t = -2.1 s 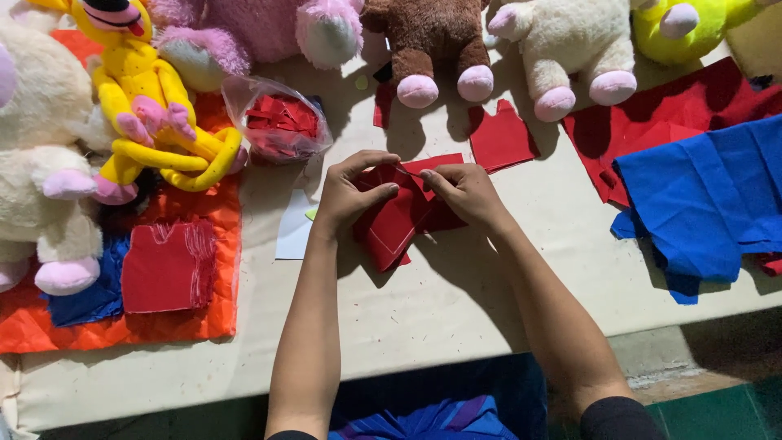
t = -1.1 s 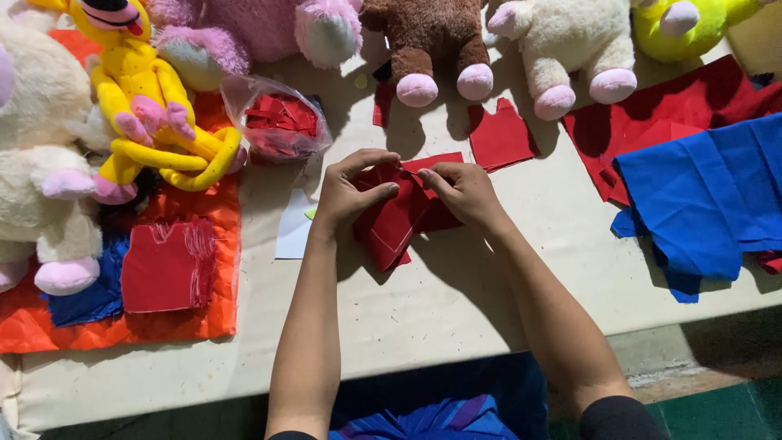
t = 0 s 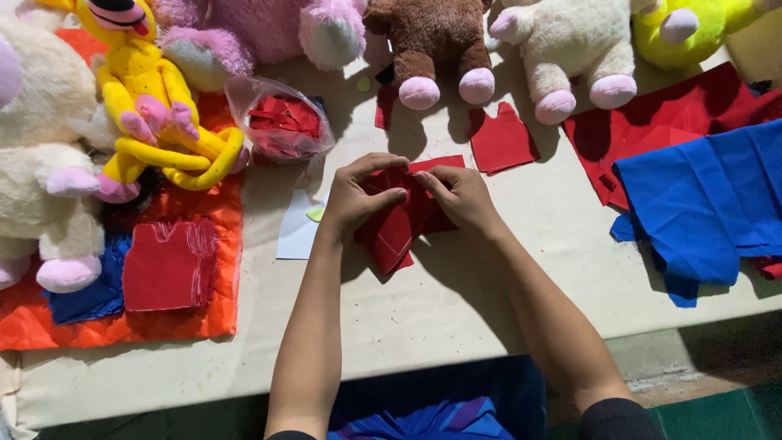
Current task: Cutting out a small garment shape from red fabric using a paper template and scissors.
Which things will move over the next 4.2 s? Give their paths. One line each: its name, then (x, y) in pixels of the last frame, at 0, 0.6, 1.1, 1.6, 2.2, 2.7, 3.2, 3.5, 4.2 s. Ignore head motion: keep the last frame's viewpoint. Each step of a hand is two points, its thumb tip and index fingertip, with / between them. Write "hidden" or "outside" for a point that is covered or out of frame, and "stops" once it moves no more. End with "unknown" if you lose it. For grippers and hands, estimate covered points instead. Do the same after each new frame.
left hand: (410, 195)/(406, 159) (401, 180)/(395, 147) (399, 176)/(392, 145) (403, 180)/(397, 148) (404, 180)/(398, 147) (406, 180)/(399, 145) (409, 183)/(402, 144) stops
right hand: (423, 174)/(418, 187) (412, 162)/(412, 175) (416, 162)/(413, 175) (413, 161)/(409, 170) (412, 161)/(408, 172) (412, 158)/(409, 171) (416, 158)/(413, 176) (416, 158)/(412, 175) (415, 160)/(417, 184)

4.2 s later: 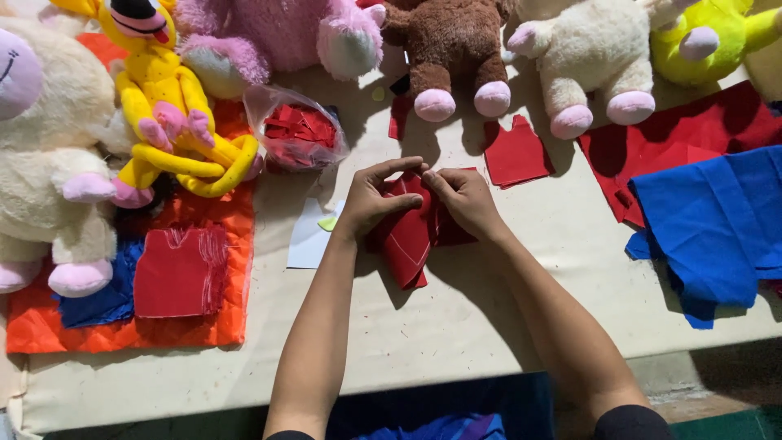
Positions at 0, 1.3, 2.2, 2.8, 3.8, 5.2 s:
red fabric piece with chalk outline: (406, 230) (389, 225) (408, 225) (400, 222) (396, 222) (393, 223)
small black thread snips: hidden (432, 184) (471, 156) (444, 172) (429, 185) (425, 183)
left hand: (423, 202)/(418, 157) (316, 127)/(310, 118) (416, 200)/(417, 181) (405, 192)/(408, 179) (414, 193)/(405, 150) (414, 199)/(405, 154)
right hand: (429, 173)/(430, 197) (415, 196)/(431, 204) (457, 153)/(446, 172) (438, 175)/(438, 195) (437, 183)/(427, 192) (432, 183)/(422, 192)

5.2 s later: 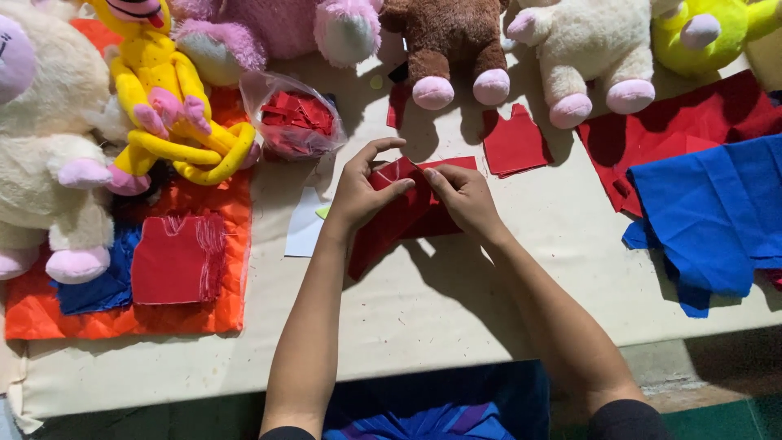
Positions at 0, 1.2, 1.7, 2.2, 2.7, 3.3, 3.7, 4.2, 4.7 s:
red fabric piece with chalk outline: (391, 211) (393, 210) (392, 208) (392, 208) (394, 207) (394, 208) (396, 211) (394, 205) (420, 195)
small black thread snips: (423, 171) hidden hidden hidden hidden hidden hidden (449, 166) (483, 139)
left hand: (411, 187)/(403, 141) (407, 172)/(394, 132) (406, 169)/(390, 128) (407, 171)/(392, 132) (408, 171)/(394, 133) (403, 169)/(389, 129) (408, 176)/(395, 129) (400, 163)/(382, 123) (403, 179)/(400, 137)
right hand: (430, 171)/(420, 181) (429, 168)/(419, 175) (425, 168)/(413, 181) (429, 168)/(420, 177) (432, 160)/(423, 174) (429, 164)/(418, 177) (423, 174)/(418, 165) (424, 190)/(422, 175) (457, 162)/(457, 154)

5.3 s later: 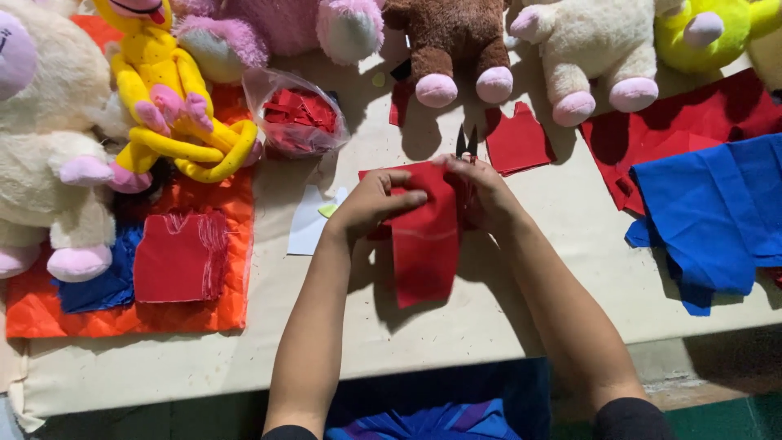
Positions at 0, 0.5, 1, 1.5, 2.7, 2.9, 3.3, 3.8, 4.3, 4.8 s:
red fabric piece with chalk outline: (425, 229) (430, 222) (395, 124) (390, 155) (410, 152) (404, 145) (395, 138) (391, 136) (395, 138) (397, 138)
small black thread snips: (467, 150) (453, 177) (453, 154) (455, 160) (450, 163) (452, 156) (447, 165) (427, 188) stops
left hand: (423, 193)/(425, 177) (414, 218)/(405, 223) (373, 138)/(378, 117) (398, 151)/(386, 140) (384, 158)/(386, 118) (393, 164)/(415, 128) (388, 159)/(371, 115) (402, 165)/(370, 109) (408, 168)/(377, 110) (413, 173)/(379, 110)
right hand: (441, 162)/(431, 164) (437, 214)/(446, 207) (465, 142)/(435, 151) (463, 152)/(436, 150) (432, 177)/(429, 157) (433, 167)/(429, 152) (457, 154)/(432, 151) (424, 177)/(411, 181) (426, 175)/(414, 182) (425, 175)/(419, 175)

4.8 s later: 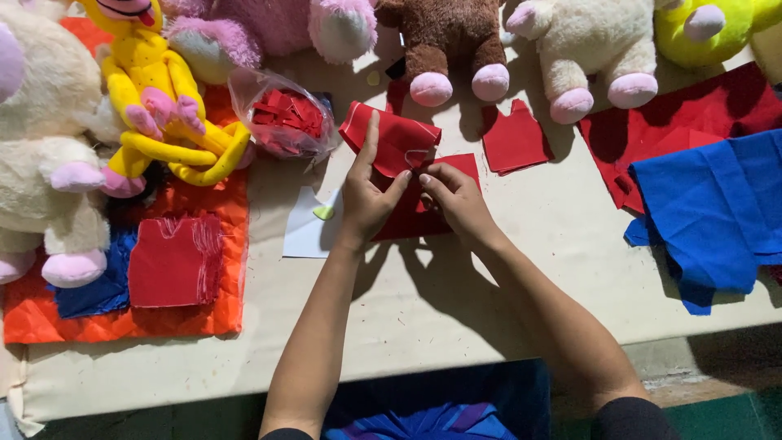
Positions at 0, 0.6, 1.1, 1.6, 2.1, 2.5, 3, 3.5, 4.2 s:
red fabric piece with chalk outline: (392, 139) (396, 140) (398, 142) (394, 143) (396, 143) (395, 144) (399, 144) (402, 149) (374, 144)
small black thread snips: (428, 189) (430, 189) (433, 191) (433, 192) (430, 193) (432, 191) (433, 187) (432, 182) (459, 160)
left hand: (408, 175)/(373, 112) (412, 174)/(377, 110) (416, 176)/(380, 110) (399, 164)/(375, 116) (406, 168)/(381, 115) (407, 167)/(370, 117) (417, 166)/(383, 118) (423, 171)/(384, 127) (372, 149)/(353, 109)
right hand: (422, 176)/(416, 176) (421, 176)/(419, 171) (425, 178)/(424, 170) (423, 175)/(427, 170) (423, 177)/(423, 173) (428, 175)/(431, 173) (430, 171)/(433, 170) (434, 170)/(437, 173) (441, 168)/(446, 154)

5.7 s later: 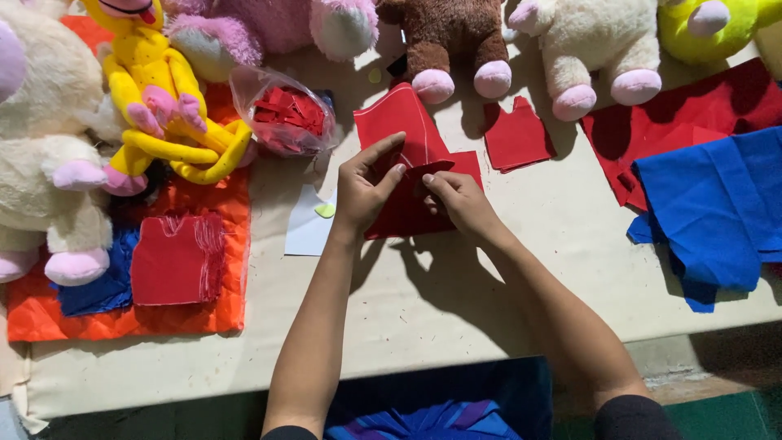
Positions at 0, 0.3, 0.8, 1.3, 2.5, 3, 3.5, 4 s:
red fabric piece with chalk outline: (401, 134) (404, 135) (405, 134) (407, 135) (415, 142) (414, 146) (415, 146) (408, 148)
left hand: (405, 166)/(401, 132) (409, 170)/(407, 134) (409, 170)/(406, 134) (414, 174)/(410, 134) (416, 186)/(417, 144) (417, 195)/(419, 151) (415, 187)/(415, 145) (412, 198)/(414, 154)

